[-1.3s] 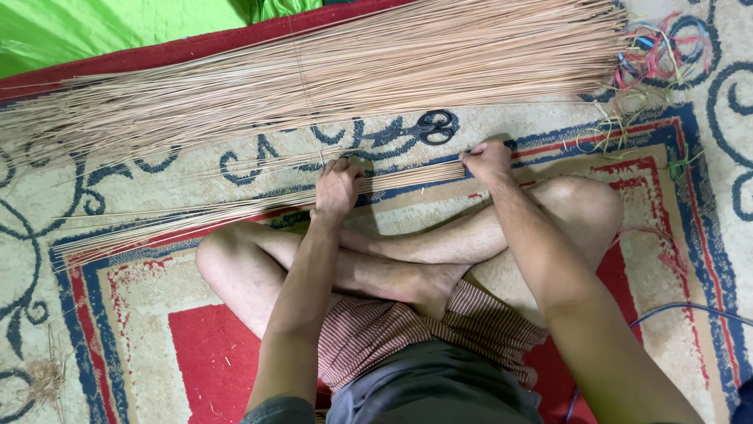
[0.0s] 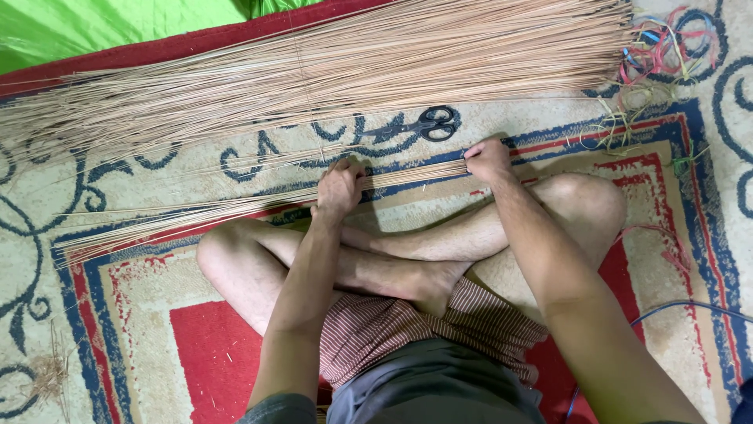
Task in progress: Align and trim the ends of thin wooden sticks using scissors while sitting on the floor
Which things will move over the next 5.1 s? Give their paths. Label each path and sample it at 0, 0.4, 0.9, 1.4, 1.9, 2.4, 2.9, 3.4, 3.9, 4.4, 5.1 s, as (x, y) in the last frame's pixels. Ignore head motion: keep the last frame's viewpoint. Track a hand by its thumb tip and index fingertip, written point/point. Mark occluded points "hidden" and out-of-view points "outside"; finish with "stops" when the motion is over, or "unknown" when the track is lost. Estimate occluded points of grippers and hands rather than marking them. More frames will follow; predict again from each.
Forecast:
left hand: (365, 180)/(362, 178) (366, 181)/(362, 179) (334, 151)/(330, 143) (329, 141)/(326, 128) (327, 152)/(324, 146) (305, 157)/(296, 145) (309, 172)/(299, 144) (309, 166)/(303, 148) (302, 137)/(296, 130) (294, 135)/(289, 122) (298, 132)/(292, 128)
right hand: (470, 161)/(463, 154) (469, 159)/(465, 152) (460, 147)/(456, 141) (343, 151)/(338, 140) (345, 154)/(339, 149) (342, 137)/(339, 129) (325, 159)/(320, 149) (321, 160)/(318, 147) (334, 112)/(333, 106) (326, 96)/(324, 92) (334, 101)/(334, 99)

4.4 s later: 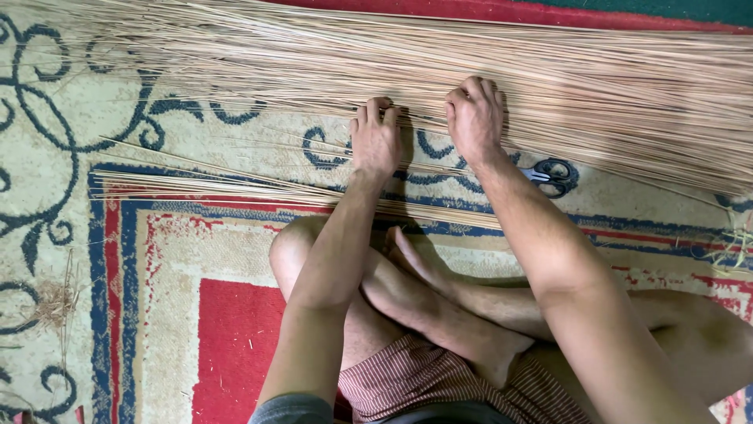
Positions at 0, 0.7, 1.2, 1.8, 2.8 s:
single long thin wooden stick: (438, 124) (444, 124) (449, 193) (465, 216) (320, 186)
left hand: (393, 135)/(394, 119) (420, 149)/(417, 143) (432, 194)/(431, 192) (494, 232)/(491, 229) (451, 208)/(444, 204)
right hand: (449, 107)/(452, 104) (468, 124)/(470, 123) (502, 209)/(500, 206) (537, 239)/(533, 233) (585, 239)/(580, 235)

